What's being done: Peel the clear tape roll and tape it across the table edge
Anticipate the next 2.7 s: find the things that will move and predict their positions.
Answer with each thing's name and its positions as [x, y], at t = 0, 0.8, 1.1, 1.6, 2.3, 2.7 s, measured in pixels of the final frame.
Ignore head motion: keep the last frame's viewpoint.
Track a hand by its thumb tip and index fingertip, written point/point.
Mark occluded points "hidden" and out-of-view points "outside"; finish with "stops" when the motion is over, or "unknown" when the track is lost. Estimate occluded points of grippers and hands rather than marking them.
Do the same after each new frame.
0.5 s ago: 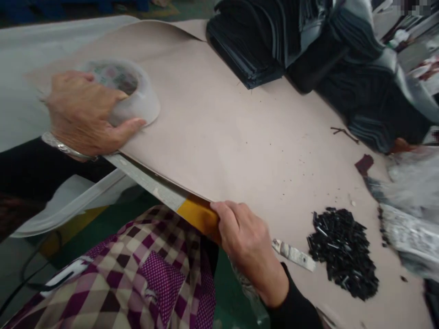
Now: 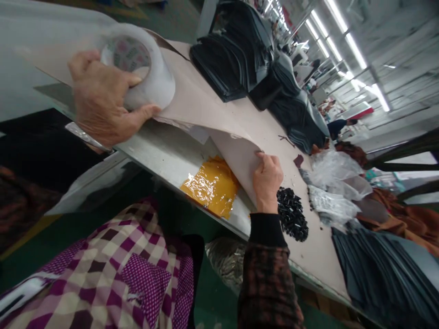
clear tape roll: [136, 66] [166, 105] stops
large pale pink sheet: [230, 128] [257, 152] stops
left hand: [157, 111]/[136, 82] [180, 132]/[171, 118] [180, 132]/[172, 118] [179, 131]/[172, 117] [178, 131]/[170, 114] [177, 131]/[172, 118]
right hand: [264, 164]/[256, 154] [203, 214]/[220, 185] [204, 209]/[220, 185] [206, 208]/[214, 192] [206, 213]/[211, 196] [210, 214]/[208, 201]

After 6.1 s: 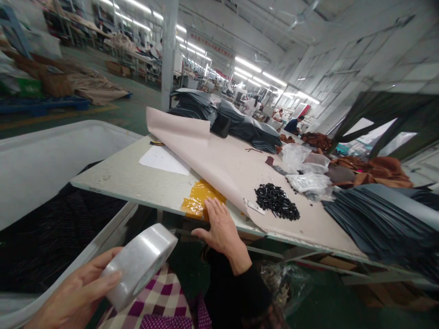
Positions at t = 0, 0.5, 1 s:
clear tape roll: hidden [150, 259] [168, 259]
right hand: [191, 233]/[204, 204] [194, 229]/[196, 212] [196, 261]/[186, 248]

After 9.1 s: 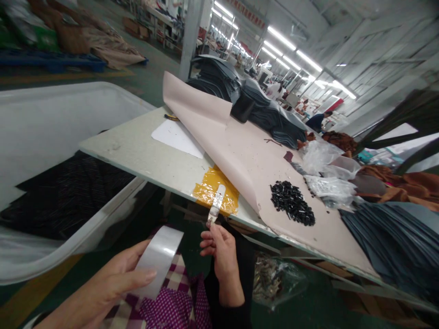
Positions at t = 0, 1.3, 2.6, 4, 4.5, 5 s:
clear tape roll: hidden [156, 288] [148, 286] [145, 277] [147, 281] [150, 291]
small metal thread snips: [217, 204] [219, 215] [217, 204] stops
right hand: [211, 225]/[205, 228] [201, 285]/[198, 252] [215, 224]/[200, 226] [168, 290]/[164, 294] [171, 293]/[165, 306] [180, 279]/[176, 293]

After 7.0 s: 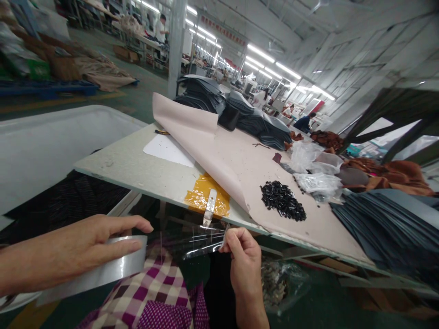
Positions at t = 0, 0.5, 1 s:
clear tape roll: hidden [130, 190] [156, 185]
right hand: [229, 232]/[226, 246] [224, 206]/[224, 215] [230, 202]/[229, 208]

